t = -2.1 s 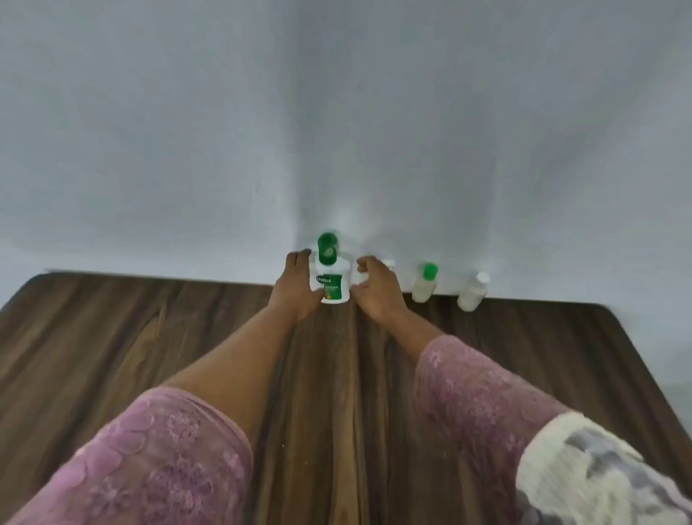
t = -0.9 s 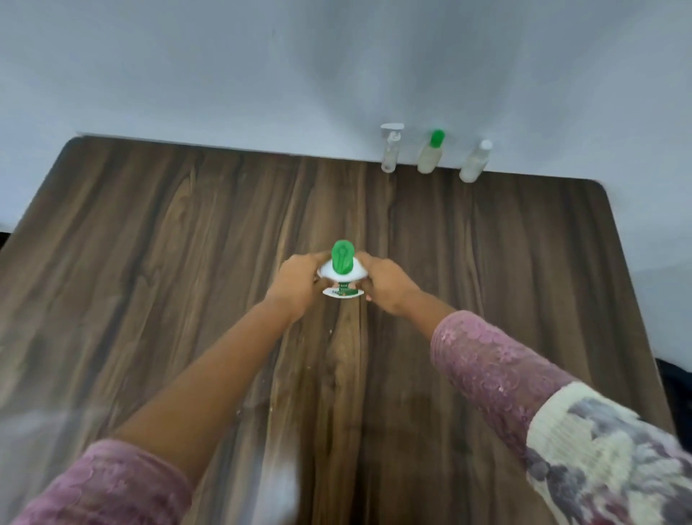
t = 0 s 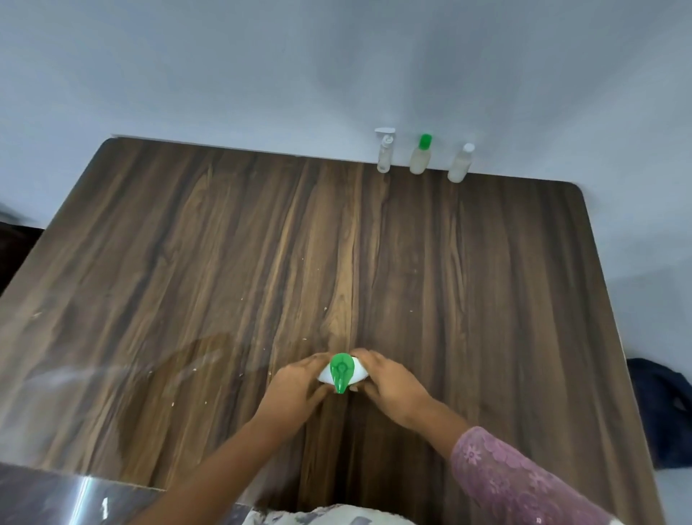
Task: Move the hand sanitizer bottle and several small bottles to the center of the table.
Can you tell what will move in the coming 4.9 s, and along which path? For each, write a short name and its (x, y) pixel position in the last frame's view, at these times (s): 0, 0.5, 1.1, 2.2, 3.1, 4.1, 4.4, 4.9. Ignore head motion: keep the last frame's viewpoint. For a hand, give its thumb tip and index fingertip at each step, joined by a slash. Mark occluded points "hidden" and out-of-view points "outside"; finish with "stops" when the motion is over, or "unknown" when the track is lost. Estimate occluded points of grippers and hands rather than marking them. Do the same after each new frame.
white Dettol bottle with green pump: (344, 373) (345, 398) stops
small clear bottle with white pump: (385, 154) (385, 154) (385, 154) (389, 186) (397, 388) (392, 421) stops
left hand: (335, 379)/(338, 354) (334, 411)/(338, 381) (329, 297)/(335, 263) (376, 204)/(383, 183) (346, 337)/(364, 316) (349, 325)/(359, 308) (372, 261)/(379, 246) (403, 178)/(405, 155)
right hand: (354, 380)/(348, 354) (355, 409)/(349, 373) (399, 283)/(397, 257) (386, 184)/(388, 177) (391, 399)/(389, 382) (436, 409)/(410, 383) (446, 294)/(439, 271) (420, 165)/(433, 150)

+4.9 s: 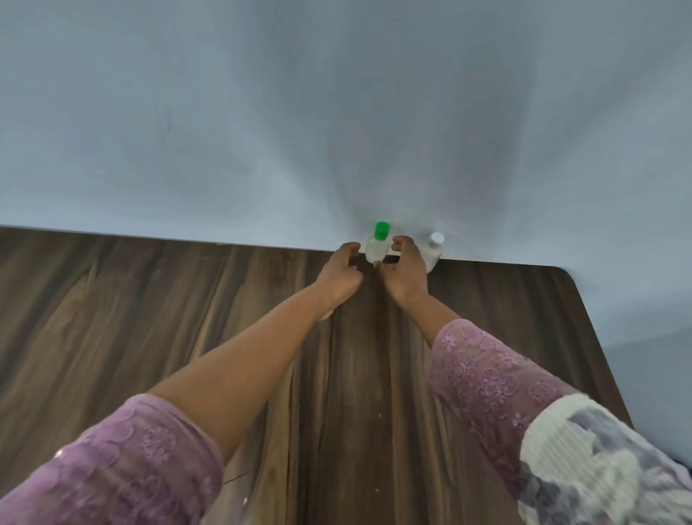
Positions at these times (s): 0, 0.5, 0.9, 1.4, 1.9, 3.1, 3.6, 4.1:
small bottle with green cap: (377, 245) (380, 256) (392, 336) outside outside hidden hidden hidden
small clear round-shouldered bottle: (430, 255) (430, 255) (430, 255) (430, 255) (430, 255) (430, 255) (421, 258) (398, 380)
small white bottle cap: (437, 238) (437, 238) (437, 238) (437, 238) (437, 238) (437, 238) (430, 241) (406, 370)
left hand: (355, 280)/(357, 247) (366, 284)/(368, 251) (352, 355)/(364, 324) outside/(355, 486) outside (379, 328)/(385, 294) (377, 309)/(380, 278) (347, 380)/(360, 348)
right hand: (377, 260)/(393, 239) (378, 256)/(386, 245) (396, 348)/(395, 326) outside outside (423, 274)/(453, 260) (412, 255)/(431, 247) (390, 391)/(398, 361)

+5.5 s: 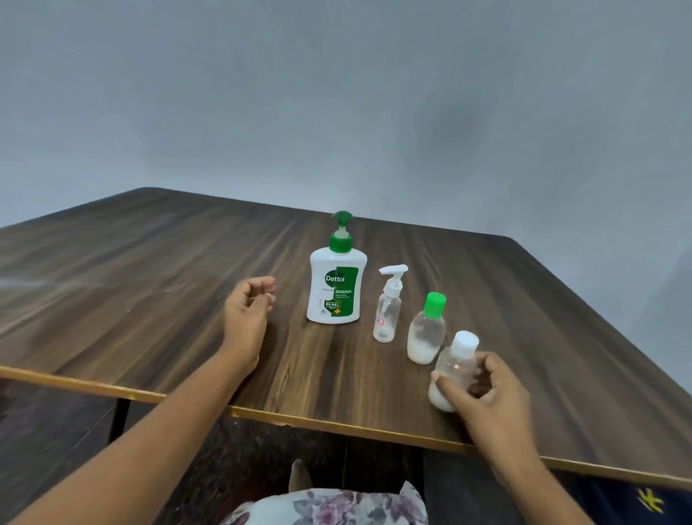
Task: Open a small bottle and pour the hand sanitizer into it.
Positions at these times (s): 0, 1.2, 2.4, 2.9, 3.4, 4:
small clear round-shouldered bottle: (453, 378) (320, 316) (302, 312) (316, 310) (318, 318) (329, 311)
small white bottle cap: (465, 343) (297, 289) (278, 295) (268, 266) (250, 280) (244, 273)
left hand: (265, 297)/(276, 281) (296, 285)/(300, 269) (280, 268)/(269, 304) (276, 272)/(267, 265) (254, 278)/(244, 282) (330, 291)/(308, 235)
right hand: (430, 377)/(450, 364) (301, 318)/(312, 295) (320, 316)/(309, 292) (306, 320)/(320, 289) (307, 329)/(317, 306) (316, 317)/(325, 297)

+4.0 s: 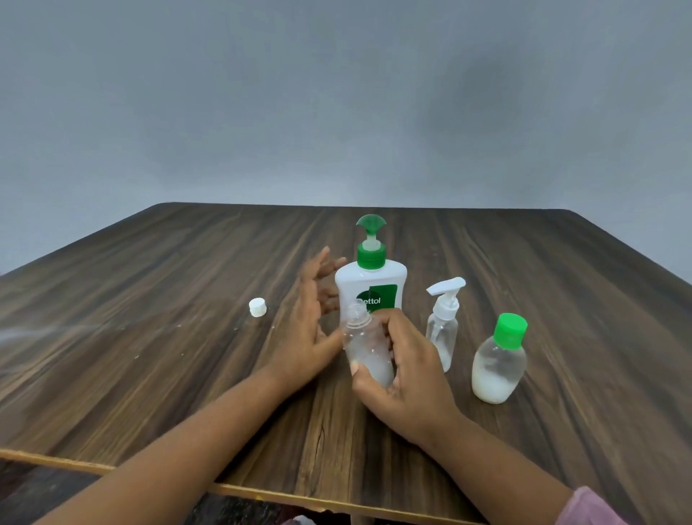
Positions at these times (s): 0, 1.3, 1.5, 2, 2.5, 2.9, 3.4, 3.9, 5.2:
white Dettol bottle with green pump: (371, 292) (371, 292) (371, 292) (264, 330) (265, 329) (264, 328) (265, 328) (265, 327) (278, 325)
small clear round-shouldered bottle: (368, 349) (328, 283) (319, 284) (314, 273) (316, 276) (313, 275) (318, 270) (315, 278) (314, 274)
left hand: (365, 318)/(330, 249) (212, 250)/(217, 224) (242, 205)/(247, 217) (256, 222)/(253, 224) (251, 227)/(248, 239) (254, 226)/(249, 241) (259, 220)/(254, 230) (248, 227)/(249, 240) (229, 241)/(255, 246)
right hand: (352, 361)/(360, 329) (322, 296)/(338, 253) (314, 299)/(338, 261) (309, 288)/(332, 251) (320, 295)/(343, 257) (325, 291)/(344, 258) (336, 285)/(350, 254) (325, 299)/(342, 262) (326, 292)/(336, 261)

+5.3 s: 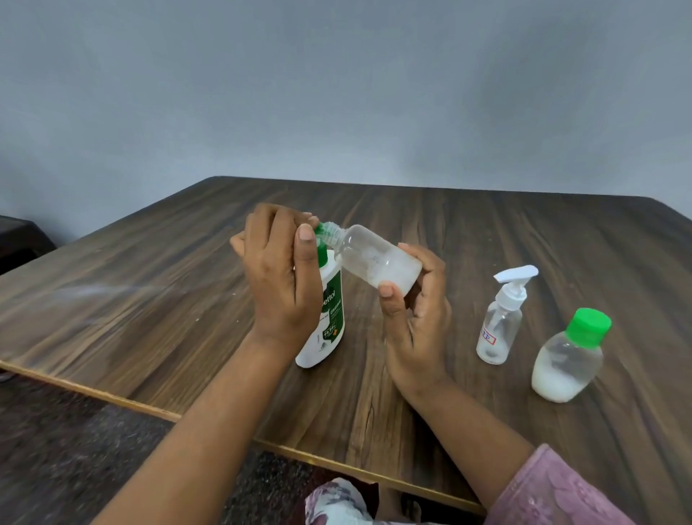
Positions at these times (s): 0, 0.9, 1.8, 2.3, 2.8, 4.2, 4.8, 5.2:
left hand: (296, 220)/(316, 229) (299, 220)/(313, 231) (309, 220)/(316, 224) (302, 220)/(314, 233) (310, 215)/(317, 239) (303, 214)/(312, 236) (302, 210)/(308, 241) (307, 192)/(310, 228)

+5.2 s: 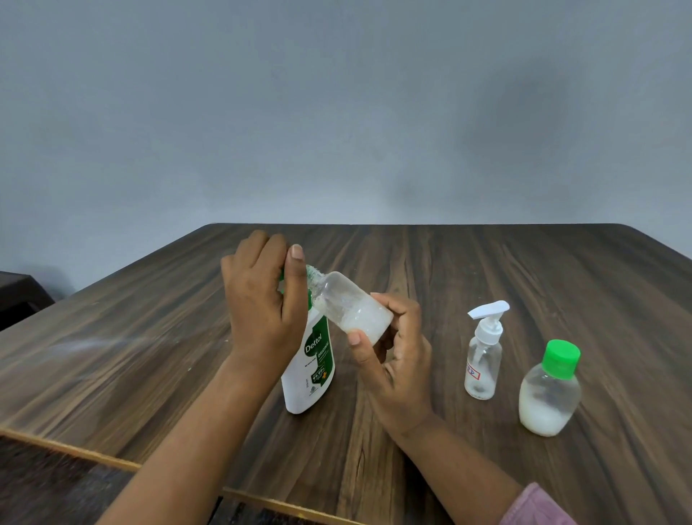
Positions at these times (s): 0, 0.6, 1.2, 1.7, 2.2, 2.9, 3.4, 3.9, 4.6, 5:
left hand: (287, 244)/(291, 276) (290, 243)/(291, 274) (295, 238)/(295, 269) (298, 235)/(297, 268) (293, 247)/(293, 277) (295, 241)/(297, 276) (296, 243)/(293, 278) stops

